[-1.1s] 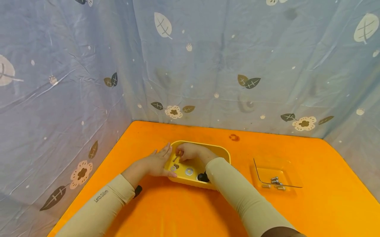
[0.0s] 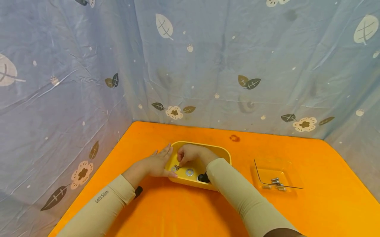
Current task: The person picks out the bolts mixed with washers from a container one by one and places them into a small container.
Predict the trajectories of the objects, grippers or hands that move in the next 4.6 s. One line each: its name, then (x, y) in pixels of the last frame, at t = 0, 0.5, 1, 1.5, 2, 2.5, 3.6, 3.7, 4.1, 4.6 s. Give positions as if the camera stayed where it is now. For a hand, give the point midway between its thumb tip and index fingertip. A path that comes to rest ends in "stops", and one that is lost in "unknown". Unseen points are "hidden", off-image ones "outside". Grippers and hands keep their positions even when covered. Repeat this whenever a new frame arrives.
long thin metal bolt: (179, 165) (179, 167) (178, 165) (178, 163) (177, 162) (176, 162) hidden hidden hidden (182, 158)

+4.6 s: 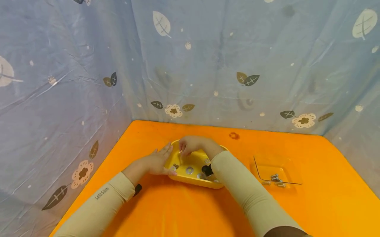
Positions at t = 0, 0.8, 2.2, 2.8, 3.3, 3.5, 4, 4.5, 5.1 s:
long thin metal bolt: (182, 155) (221, 138) (282, 158) (281, 163) (261, 170) stops
right hand: (182, 156) (222, 140) (285, 159) (286, 161) (275, 153) (264, 147) (212, 141) (182, 152) (175, 163)

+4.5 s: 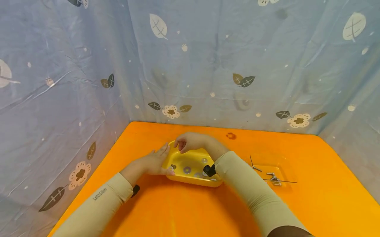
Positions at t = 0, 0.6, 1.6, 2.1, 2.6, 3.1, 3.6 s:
short thick metal bolt: (173, 167) (173, 167) (173, 167) (175, 164) (179, 152) (199, 137) (240, 138)
right hand: (179, 152) (173, 163) (174, 168) (176, 165) (179, 154) (200, 139) (242, 140)

